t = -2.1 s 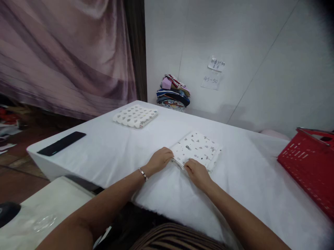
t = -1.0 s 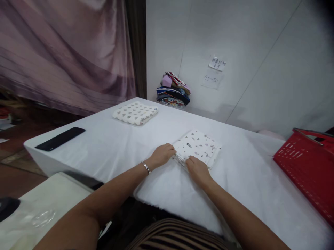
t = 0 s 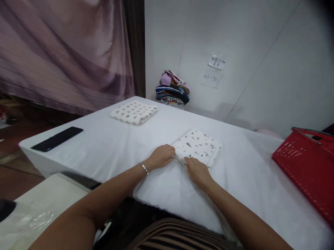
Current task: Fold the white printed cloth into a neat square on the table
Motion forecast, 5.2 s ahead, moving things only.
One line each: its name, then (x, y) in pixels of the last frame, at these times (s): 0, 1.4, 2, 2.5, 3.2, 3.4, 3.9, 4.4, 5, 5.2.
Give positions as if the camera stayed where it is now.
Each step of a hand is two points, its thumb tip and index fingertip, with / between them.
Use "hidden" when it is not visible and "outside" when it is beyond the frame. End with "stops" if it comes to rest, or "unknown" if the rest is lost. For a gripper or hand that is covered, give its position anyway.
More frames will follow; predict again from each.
left hand: (174, 157)/(175, 156) (181, 156)/(184, 156) (182, 159)/(183, 159) (180, 160)/(183, 159) (182, 156)/(183, 154) (200, 180)/(203, 169) (198, 182)/(203, 172) (199, 184)/(203, 172) stops
right hand: (189, 166)/(185, 161) (204, 172)/(200, 168) (204, 171)/(200, 167) (204, 180)/(196, 173) (203, 181)/(196, 175) (203, 181)/(198, 177) (202, 158)/(201, 149) (196, 153)/(199, 144) (179, 151)/(178, 142) (185, 142)/(186, 135)

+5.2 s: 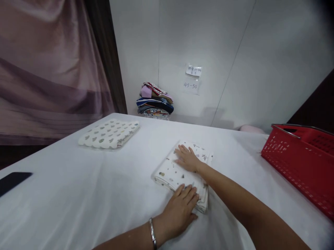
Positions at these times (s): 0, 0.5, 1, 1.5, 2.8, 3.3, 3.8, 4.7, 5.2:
folded white cloth with small prints: (185, 169) (185, 169) (185, 168) (201, 176) (207, 184) (207, 185) (209, 184) stops
left hand: (198, 218)/(202, 197) (199, 220)/(204, 199) (194, 208)/(203, 198) (173, 197)/(183, 197) (185, 214)/(187, 204) (187, 207)/(187, 206) (184, 204)/(185, 205) (186, 206)/(187, 201) (185, 207)/(186, 207)

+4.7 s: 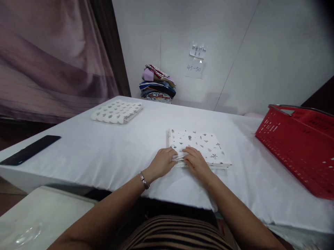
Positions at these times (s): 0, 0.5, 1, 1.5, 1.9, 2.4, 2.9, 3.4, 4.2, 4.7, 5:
left hand: (176, 161)/(177, 158) (176, 161)/(176, 161) (175, 161)/(177, 162) (177, 161)/(177, 162) (176, 160)/(177, 163) (177, 159)/(179, 161) (177, 162)/(178, 158) (174, 163)/(175, 163) (169, 163)/(168, 165) stops
right hand: (186, 160)/(183, 162) (184, 162)/(183, 164) (185, 161)/(183, 163) (187, 160)/(182, 161) (188, 160)/(183, 161) (184, 161)/(181, 160) (183, 161)/(180, 161) (182, 163)/(178, 161) (174, 164)/(172, 163) stops

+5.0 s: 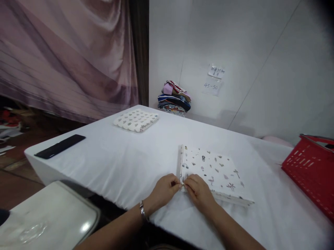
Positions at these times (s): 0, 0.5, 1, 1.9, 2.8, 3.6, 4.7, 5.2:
left hand: (180, 186)/(179, 188) (184, 149)/(181, 154) (188, 147)/(183, 150) (198, 160)/(197, 153) (197, 179)/(200, 173) (196, 181)/(199, 175) (183, 184)/(194, 181) (196, 195)/(202, 183)
right hand: (186, 185)/(183, 187) (187, 189)/(180, 183) (188, 191)/(179, 183) (188, 194)/(183, 182) (248, 187)/(251, 197) (245, 192)/(248, 192) (244, 195)/(246, 199) (219, 201)/(215, 181)

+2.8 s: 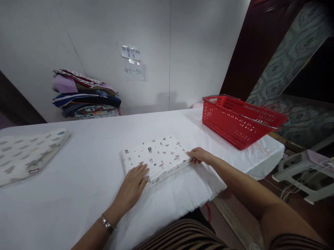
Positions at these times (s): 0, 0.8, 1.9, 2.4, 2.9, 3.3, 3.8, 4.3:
folded white cloth with small prints: (158, 158) (157, 159) (158, 161) (158, 162) (157, 164) (162, 163) (156, 159) (147, 157)
left hand: (147, 179)/(150, 170) (147, 181)/(150, 172) (135, 196)/(145, 183) (151, 194)/(153, 179) (127, 182)/(128, 173) (131, 158)/(123, 159) (126, 152)/(116, 149) (117, 155)/(119, 159)
right hand: (186, 154)/(191, 158) (187, 158)/(189, 156) (186, 161)/(189, 162) (171, 181)/(163, 168) (172, 158)/(169, 150) (170, 144)/(175, 136) (166, 138)/(172, 133) (157, 144)/(156, 136)

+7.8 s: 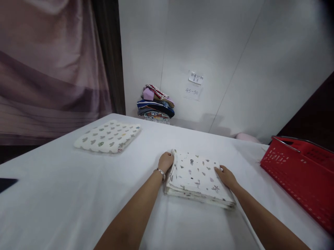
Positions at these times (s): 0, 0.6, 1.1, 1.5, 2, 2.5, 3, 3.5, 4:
left hand: (174, 156)/(172, 156) (173, 154)/(172, 151) (173, 153)/(171, 150) (173, 152)/(172, 148) (171, 151)/(170, 147) (172, 151)/(171, 146) (172, 154)/(172, 149) stops
right hand: (216, 167)/(219, 166) (212, 159)/(214, 161) (213, 158)/(214, 161) (212, 158)/(213, 161) (213, 157)/(213, 163) (212, 158)/(213, 162) (198, 167)/(198, 160) (180, 163)/(179, 153) (174, 164)/(173, 156)

